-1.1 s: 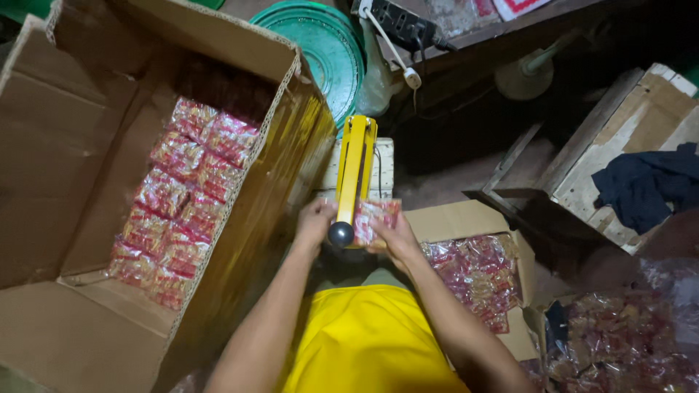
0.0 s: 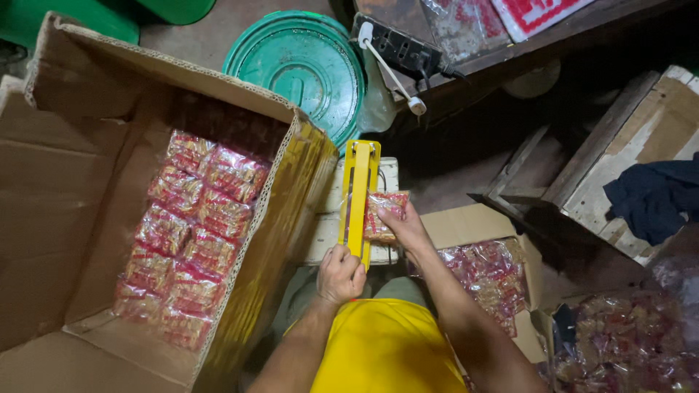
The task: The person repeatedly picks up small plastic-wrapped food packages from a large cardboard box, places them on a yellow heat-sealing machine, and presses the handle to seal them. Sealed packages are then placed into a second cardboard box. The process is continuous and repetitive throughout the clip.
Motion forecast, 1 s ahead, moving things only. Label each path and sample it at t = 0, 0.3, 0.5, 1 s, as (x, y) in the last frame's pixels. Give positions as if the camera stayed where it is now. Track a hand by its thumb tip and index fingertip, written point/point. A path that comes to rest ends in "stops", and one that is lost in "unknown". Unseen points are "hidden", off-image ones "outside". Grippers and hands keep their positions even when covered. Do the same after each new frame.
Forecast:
red plastic-wrapped food package: (386, 214) (385, 210) (391, 210) (352, 280)
yellow heat sealer handle with black knob: (358, 204) (357, 203) (356, 205) (345, 219)
left hand: (366, 269)/(359, 272) (368, 267)/(359, 267) (363, 268)/(354, 258) (363, 336)/(331, 282)
right hand: (375, 217)/(390, 204) (366, 207)/(383, 198) (377, 210)/(389, 198) (381, 299)/(359, 233)

